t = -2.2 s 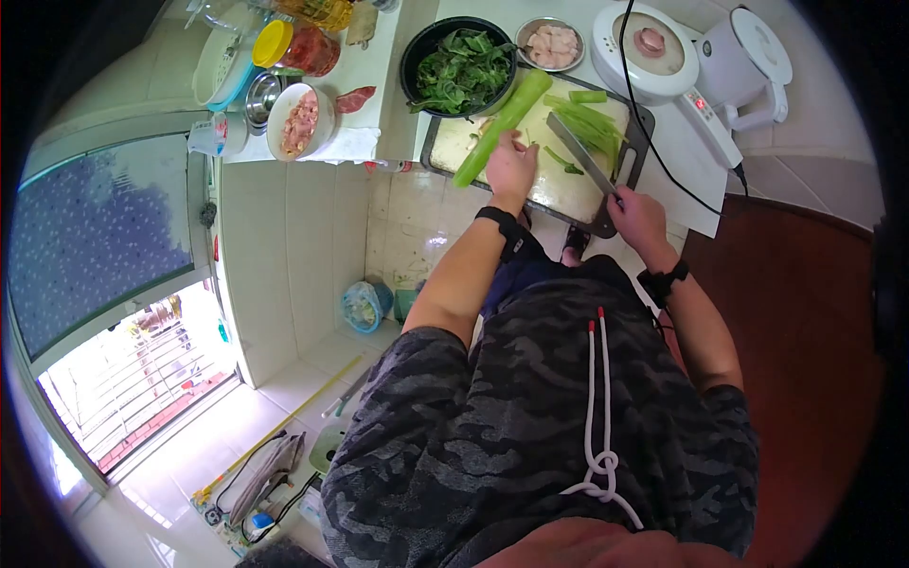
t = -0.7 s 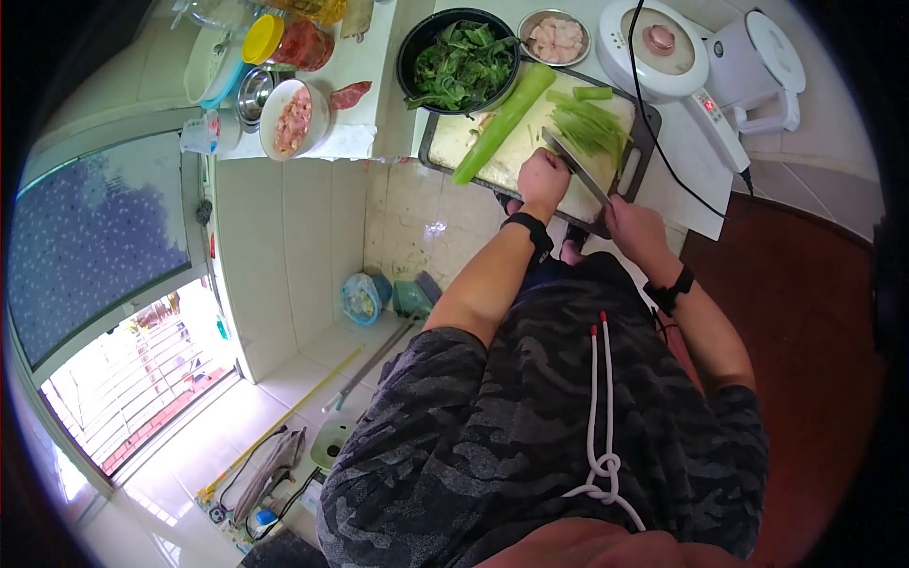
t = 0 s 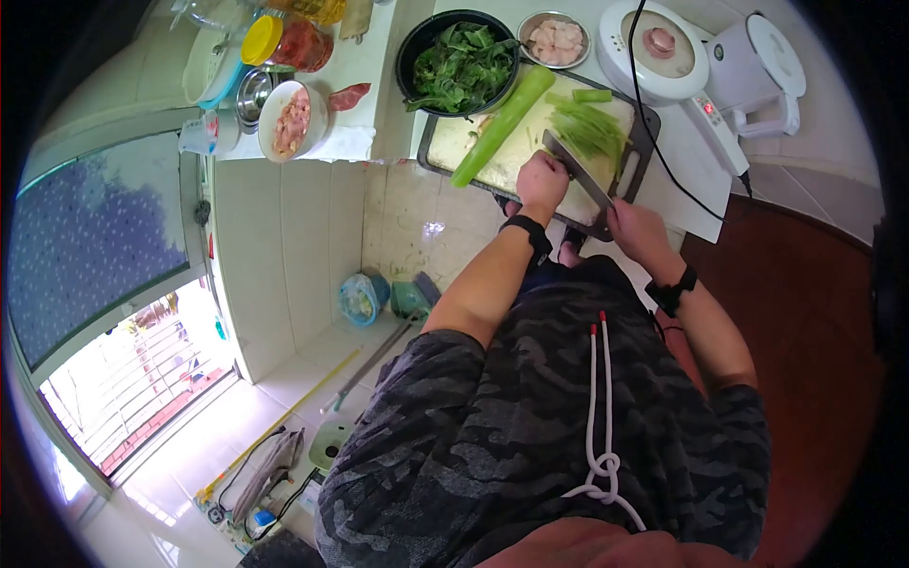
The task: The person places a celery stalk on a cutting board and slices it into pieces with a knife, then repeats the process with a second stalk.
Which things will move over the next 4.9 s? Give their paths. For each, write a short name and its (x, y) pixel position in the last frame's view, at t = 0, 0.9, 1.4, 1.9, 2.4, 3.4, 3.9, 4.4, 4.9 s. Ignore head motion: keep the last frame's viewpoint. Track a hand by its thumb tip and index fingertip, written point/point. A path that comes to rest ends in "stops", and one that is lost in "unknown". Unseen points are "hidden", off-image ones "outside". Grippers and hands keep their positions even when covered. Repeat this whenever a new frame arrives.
kitchen knife: (578, 169) (621, 175) (588, 173) (585, 137) (568, 160) (580, 143) (582, 155) (578, 155) (575, 153)
short thick celery chunk: (592, 95) (594, 95) (603, 85) (555, 159) (555, 162) (537, 157) (536, 146) stops
left hand: (555, 164)/(552, 168) (580, 90)/(579, 80) (598, 89)/(592, 79) (560, 163)/(552, 175) (554, 165)/(551, 174) (539, 160)/(525, 160) (570, 157)/(570, 175) (568, 159)/(567, 172) (567, 158)/(564, 167)
right hand: (610, 211)/(617, 213) (610, 199)/(620, 201) (619, 193)/(628, 197) (618, 178)/(627, 182) (604, 200)/(612, 205) (604, 192)/(614, 198) (611, 197)/(618, 199) (605, 198)/(611, 198) (604, 198)/(609, 198)

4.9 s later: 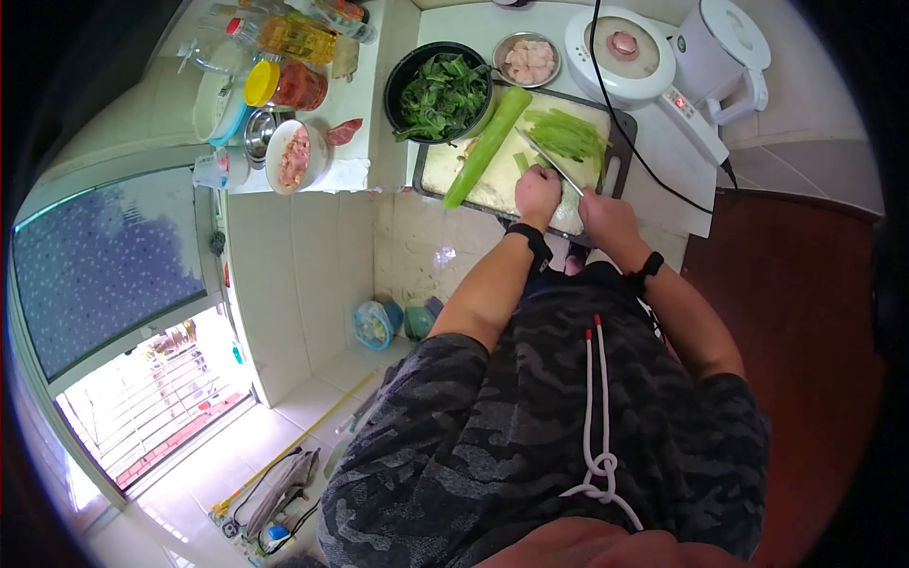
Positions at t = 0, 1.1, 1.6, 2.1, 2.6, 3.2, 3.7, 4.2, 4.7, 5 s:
short thick celery chunk: (521, 162) (521, 162) (512, 157) (499, 166) stops
left hand: (550, 171)/(548, 181) (550, 172)/(549, 181) (538, 164)/(530, 175) (543, 169)/(540, 179) stops
right hand: (585, 205)/(591, 204) (583, 205)/(592, 207) (593, 212)/(595, 192) (588, 218)/(588, 199) (583, 208)/(588, 198) (590, 222)/(595, 213) (590, 224)/(597, 215) (587, 218)/(593, 210) (580, 212)/(587, 204) (579, 211)/(585, 203)

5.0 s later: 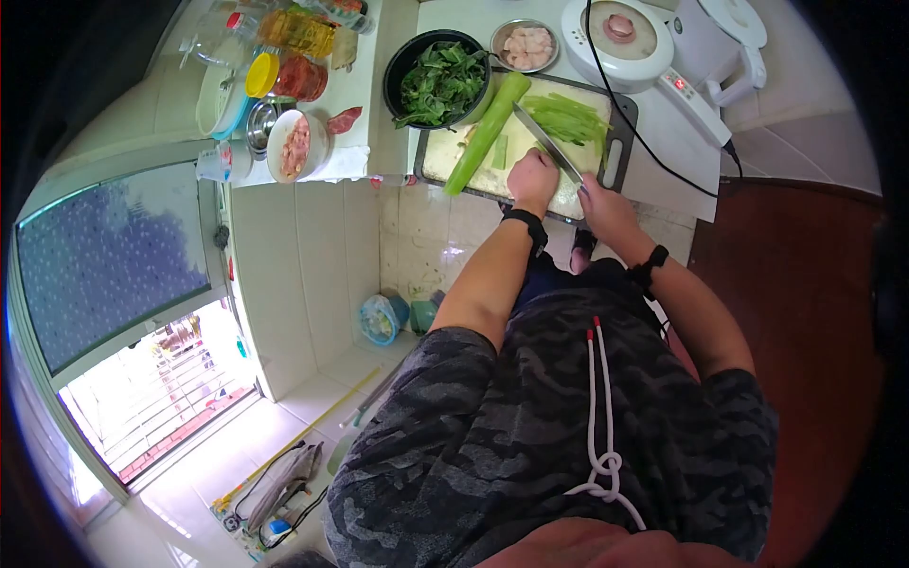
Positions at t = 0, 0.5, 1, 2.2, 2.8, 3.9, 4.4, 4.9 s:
kitchen knife: (550, 145) (552, 145) (565, 162) (551, 139) (558, 156) (555, 141) (557, 153) (559, 152)
left hand: (544, 154)/(541, 161) (544, 153)/(540, 158) (543, 155)/(540, 160) (540, 155)/(536, 163) (542, 154)/(538, 159) (542, 156)/(538, 162) (547, 157)/(541, 162) (509, 159)/(503, 165)
right hand: (581, 194)/(587, 185) (583, 194)/(590, 188) (598, 209)/(603, 200) (583, 188)/(591, 181) (587, 205)/(593, 197) (581, 193)/(588, 185) (583, 207)/(590, 197) (588, 205)/(593, 195)

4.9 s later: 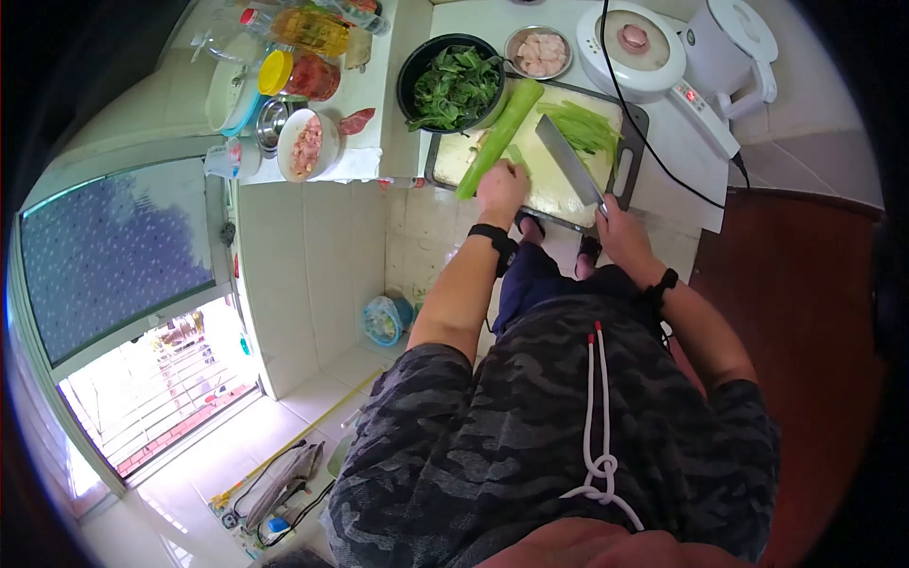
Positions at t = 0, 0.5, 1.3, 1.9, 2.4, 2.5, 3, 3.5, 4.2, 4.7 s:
short thick celery chunk: (517, 159) (545, 161) stops
left hand: (520, 165)/(514, 171) (553, 168)/(550, 179) (548, 164)/(547, 176) (543, 166)/(543, 179) (544, 165)/(543, 173) stops

